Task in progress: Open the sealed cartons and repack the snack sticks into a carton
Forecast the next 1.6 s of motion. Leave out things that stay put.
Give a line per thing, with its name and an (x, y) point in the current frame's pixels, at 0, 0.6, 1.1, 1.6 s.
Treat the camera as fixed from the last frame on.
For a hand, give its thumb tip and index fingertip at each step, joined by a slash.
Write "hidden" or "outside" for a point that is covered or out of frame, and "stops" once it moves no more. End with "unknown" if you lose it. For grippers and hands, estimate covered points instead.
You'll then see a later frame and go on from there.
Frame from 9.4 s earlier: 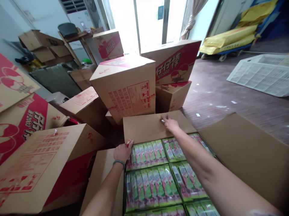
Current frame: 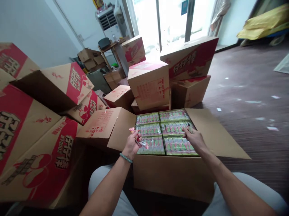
bunch of red snack stick packets: (139, 139) (104, 118) (100, 130) (101, 130)
small utility knife: (189, 129) (197, 129) (218, 124) (203, 129)
left hand: (140, 129)/(140, 132) (111, 116)/(106, 116) (112, 121)/(109, 121) (127, 120)/(124, 122)
right hand: (185, 128)/(185, 136) (190, 127)/(191, 133) (209, 119)/(205, 125) (200, 129)/(199, 134)

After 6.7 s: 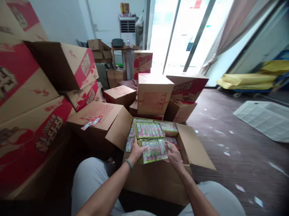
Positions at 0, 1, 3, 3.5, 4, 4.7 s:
small utility knife: (168, 146) (143, 148) (197, 147) (168, 145) (143, 139) (178, 139)
green snack stick tray: (149, 130) (149, 130) hidden (149, 140) (151, 144) (153, 145)
left hand: (148, 147)/(138, 135) (140, 159)/(137, 142) unknown
right hand: (167, 145)/(164, 142) (144, 150)/(145, 152) (190, 143)/(193, 145) (166, 143)/(163, 142) (146, 139)/(146, 141) (178, 140)/(179, 142)

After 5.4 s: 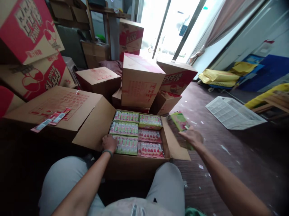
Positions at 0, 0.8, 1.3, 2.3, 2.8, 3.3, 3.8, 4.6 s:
small utility knife: (186, 128) (142, 146) (145, 147) (152, 149) (145, 146) (174, 126) (137, 136) (112, 143)
green snack stick tray: (181, 128) (188, 138) stops
green snack stick tray: (125, 145) (126, 145) (135, 149) (138, 151) (132, 150) (181, 128) stops
green snack stick tray: (124, 128) (124, 128) (124, 128) (124, 128) (124, 128) (125, 130) (125, 131) (127, 142)
left hand: (116, 137)/(110, 138) (119, 135)/(113, 136) (124, 155)/(117, 141) (121, 163)/(116, 148) (124, 162)/(121, 143) (117, 123)/(112, 124) (122, 134)/(114, 123) (113, 151)/(110, 137)
right hand: (178, 132)/(188, 131) (140, 146)/(140, 150) unknown

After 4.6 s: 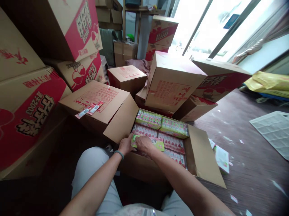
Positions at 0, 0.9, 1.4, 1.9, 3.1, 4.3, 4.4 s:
small utility knife: (135, 141) (156, 142) hidden hidden (180, 145) (151, 146) (159, 148)
green snack stick tray: (148, 143) (143, 144) (204, 135) (218, 160) stops
green snack stick tray: (174, 127) (174, 127) (174, 127) (173, 127) (178, 137) (158, 149) (154, 149)
right hand: (139, 141)/(138, 142) (159, 153)/(158, 139) (219, 146)/(224, 143) (177, 122)/(179, 121) (179, 147)/(179, 143) (153, 148)/(152, 149) (163, 150)/(161, 151)

